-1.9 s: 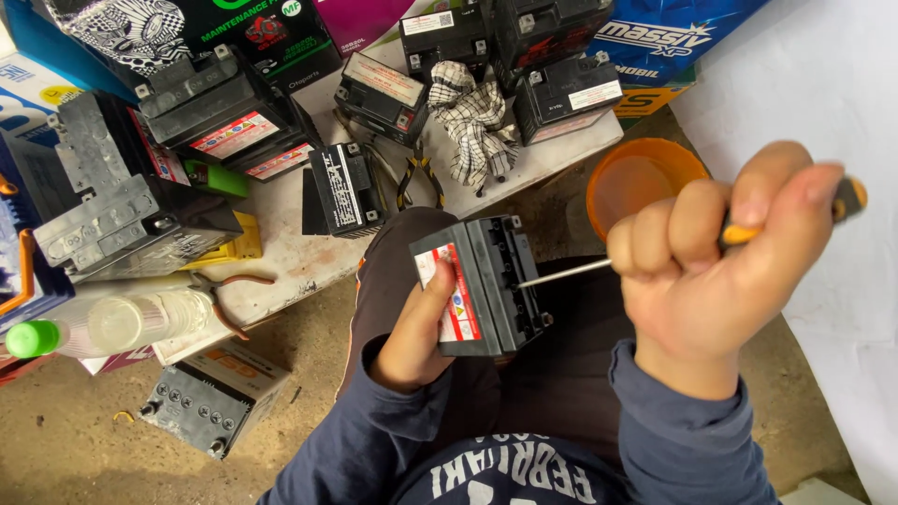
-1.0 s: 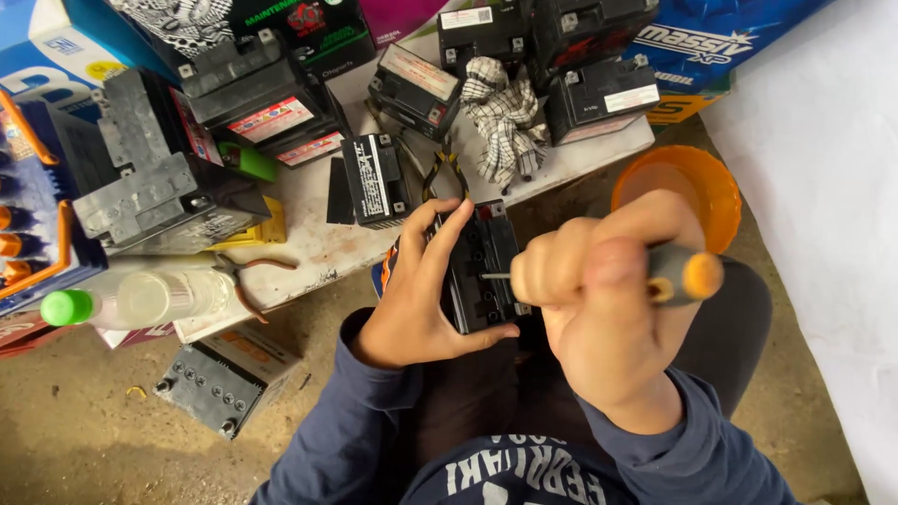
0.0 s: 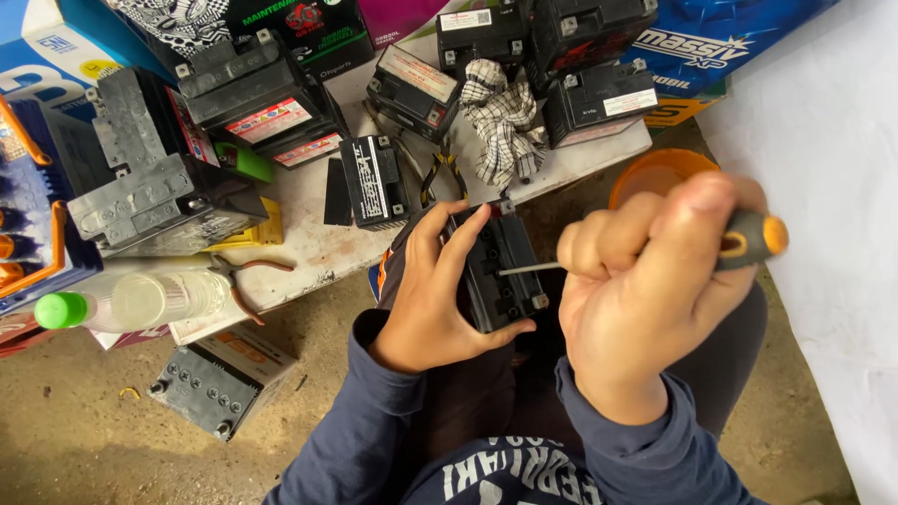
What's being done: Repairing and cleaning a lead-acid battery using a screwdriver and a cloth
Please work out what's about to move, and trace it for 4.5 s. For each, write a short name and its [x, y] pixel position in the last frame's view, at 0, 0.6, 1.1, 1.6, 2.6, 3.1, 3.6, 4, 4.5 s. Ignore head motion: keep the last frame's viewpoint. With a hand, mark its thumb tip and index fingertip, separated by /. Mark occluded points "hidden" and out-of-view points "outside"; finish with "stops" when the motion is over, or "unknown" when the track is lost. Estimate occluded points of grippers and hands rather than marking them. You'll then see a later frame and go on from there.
small black battery with red and white label: [497, 269] [495, 282] [506, 281] stops
screwdriver with gray and orange handle: [617, 257] [599, 257] [608, 263] [871, 240] [655, 279] [623, 269] [615, 258] [610, 281] [612, 304]
left hand: [526, 331]/[483, 211] [510, 358]/[500, 226] [528, 341]/[503, 231] [521, 338]/[506, 227] [524, 339]/[465, 212] [521, 346]/[473, 215] [520, 348]/[481, 215] stops
right hand: [695, 190]/[685, 191] [645, 229]/[633, 248] [634, 224]/[637, 228] [858, 230]/[834, 270] [745, 231]/[720, 260] [622, 257]/[635, 265] [611, 232]/[635, 245] [608, 244]/[635, 266] [606, 275]/[631, 289]

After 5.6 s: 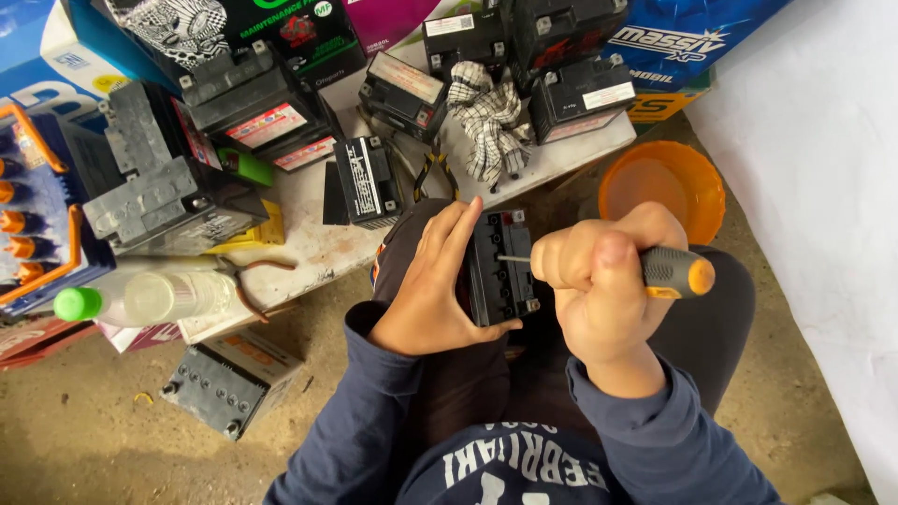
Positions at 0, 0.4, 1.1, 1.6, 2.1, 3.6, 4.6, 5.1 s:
screwdriver with gray and orange handle: [592, 267] [581, 273] [574, 274] [576, 271] [588, 235] [618, 267] outside [647, 211]
left hand: [510, 332]/[476, 203] [509, 330]/[475, 204] [513, 329]/[480, 205] [509, 329]/[476, 202] [513, 328]/[485, 208] [510, 334]/[483, 207] [518, 307]/[458, 193] [514, 316]/[451, 196]
right hand: [608, 235]/[619, 250] [681, 237]/[651, 300] [643, 253]/[618, 306] [645, 247]/[606, 303] [687, 145]/[653, 208] [766, 203]/[709, 278] outside outside/[782, 200]

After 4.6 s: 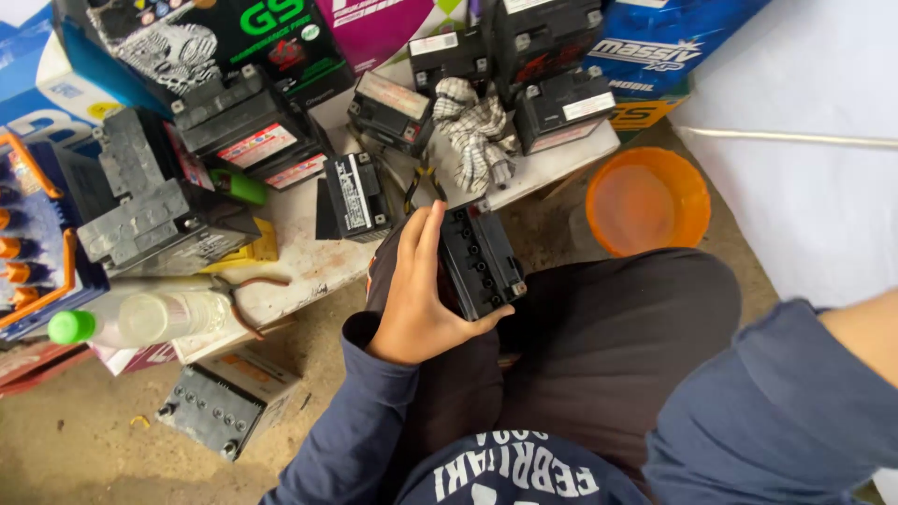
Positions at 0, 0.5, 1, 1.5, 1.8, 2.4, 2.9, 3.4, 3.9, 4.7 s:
screwdriver with gray and orange handle: [863, 142] [606, 215] [581, 209] [550, 204] [549, 246] [546, 246] [539, 197] [538, 233] [555, 242] [580, 209]
left hand: [504, 313]/[439, 204] [501, 322]/[433, 207] [502, 323]/[443, 212] [499, 329]/[452, 214] [497, 324]/[446, 212] [498, 327]/[447, 213] [494, 335]/[457, 218] [499, 329]/[455, 213] stops
right hand: outside/[867, 257] [816, 128]/[730, 200] [741, 111]/[686, 193] [622, 136]/[626, 201] [647, 200]/[615, 244] [625, 198]/[605, 245] [553, 111]/[591, 164] [598, 167]/[585, 204] [615, 169]/[592, 209] [711, 107]/[668, 180]

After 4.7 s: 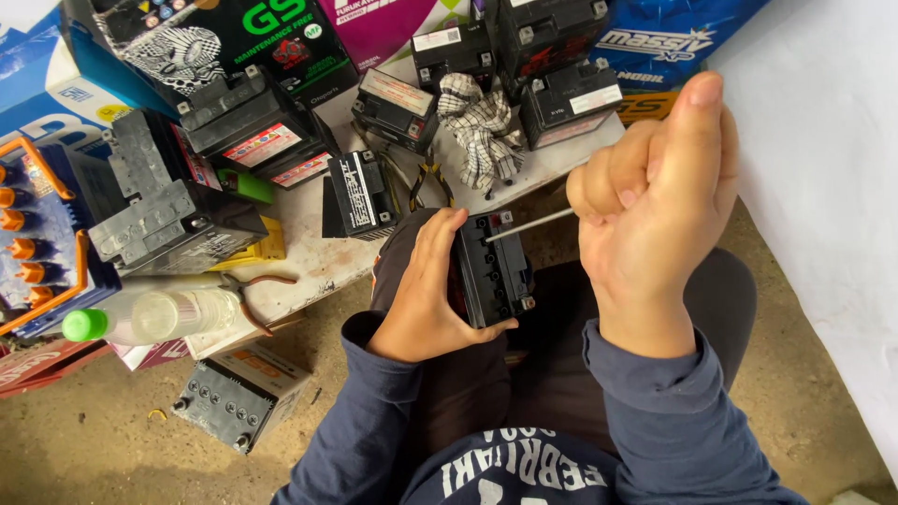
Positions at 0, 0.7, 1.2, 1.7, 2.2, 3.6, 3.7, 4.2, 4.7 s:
small black battery with red and white label: [491, 271] [495, 277] [493, 285] [496, 285] [500, 284] [498, 280] [502, 272] [483, 314] [482, 269]
screwdriver with gray and orange handle: [582, 206] [574, 238] [588, 233] [559, 255] [571, 254] [569, 193] [581, 200] [570, 232] [542, 221]
left hand: [507, 327]/[464, 214] [506, 328]/[475, 218] [497, 346]/[477, 222] [498, 349]/[479, 222] [501, 350]/[487, 224] [505, 339]/[473, 217] [518, 321]/[470, 218] [480, 385]/[479, 244] [504, 314]/[431, 215]
right hand: [714, 100]/[671, 175] [671, 165]/[642, 215] [687, 170]/[662, 220] [609, 228]/[624, 272] [609, 243]/[631, 287] [643, 90]/[629, 158] [698, 87]/[654, 167] [646, 179]/[635, 230] [627, 140]/[600, 199]

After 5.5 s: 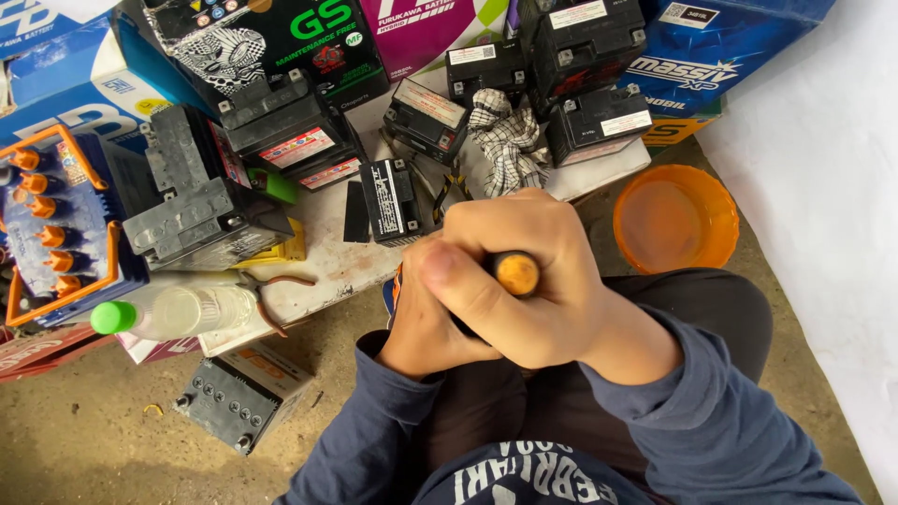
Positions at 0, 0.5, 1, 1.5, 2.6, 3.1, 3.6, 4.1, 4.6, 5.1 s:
small black battery with red and white label: [466, 327] [493, 280] [475, 286] [487, 280] [493, 277] [491, 279] [493, 282] stops
screwdriver with gray and orange handle: [509, 271] [554, 200] [663, 53] [590, 217] [584, 197] [567, 194] [495, 179] [489, 171] [496, 172] [526, 187]
left hand: [517, 323]/[471, 246] [510, 331]/[455, 224] [506, 342]/[452, 228] [503, 335]/[453, 214] [504, 332]/[460, 218] [503, 334]/[459, 220] [504, 339]/[462, 223] stops
right hand: [433, 266]/[486, 298] [623, 86]/[604, 158] [800, 21]/[778, 26] [731, 128]/[680, 192] [684, 106]/[665, 170] [642, 87]/[625, 146] [445, 138]/[495, 171] [442, 98]/[491, 151] [458, 84]/[499, 135] [522, 96]/[548, 146]

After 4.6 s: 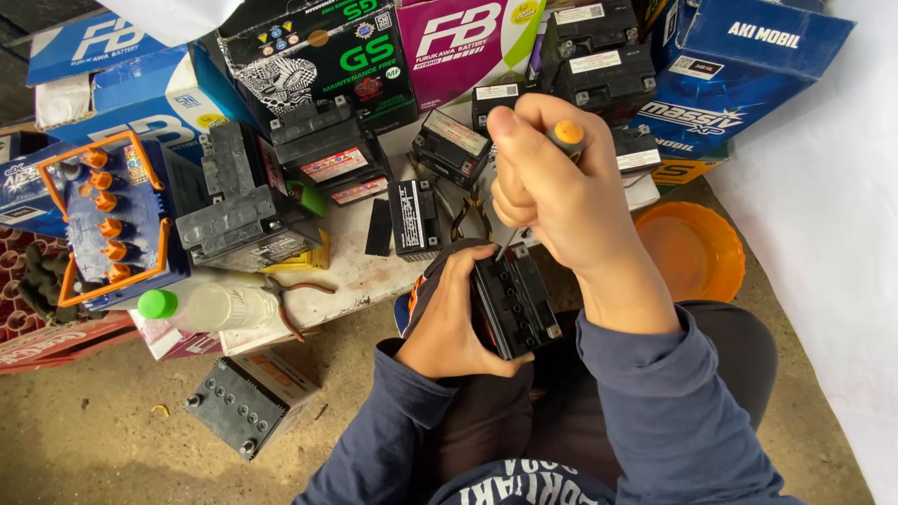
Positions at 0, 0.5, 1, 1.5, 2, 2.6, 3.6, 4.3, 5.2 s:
screwdriver with gray and orange handle: [529, 202] [554, 216] [546, 235] [540, 218] [535, 262] [559, 250] [560, 234] [537, 278] [585, 211]
left hand: [520, 358]/[488, 245] [522, 355]/[490, 247] [529, 363]/[487, 253] [526, 366]/[492, 253] [531, 357]/[483, 250] [523, 355]/[491, 252] [524, 355]/[498, 251] [537, 338]/[496, 248] [531, 354]/[499, 252]
right hand: [504, 129]/[533, 172] [555, 142]/[574, 184] [532, 189]/[557, 241] [520, 163]/[561, 211] [517, 207]/[527, 266] [579, 186]/[585, 225] [583, 153]/[580, 199] [489, 236]/[518, 271] [636, 107]/[625, 139]

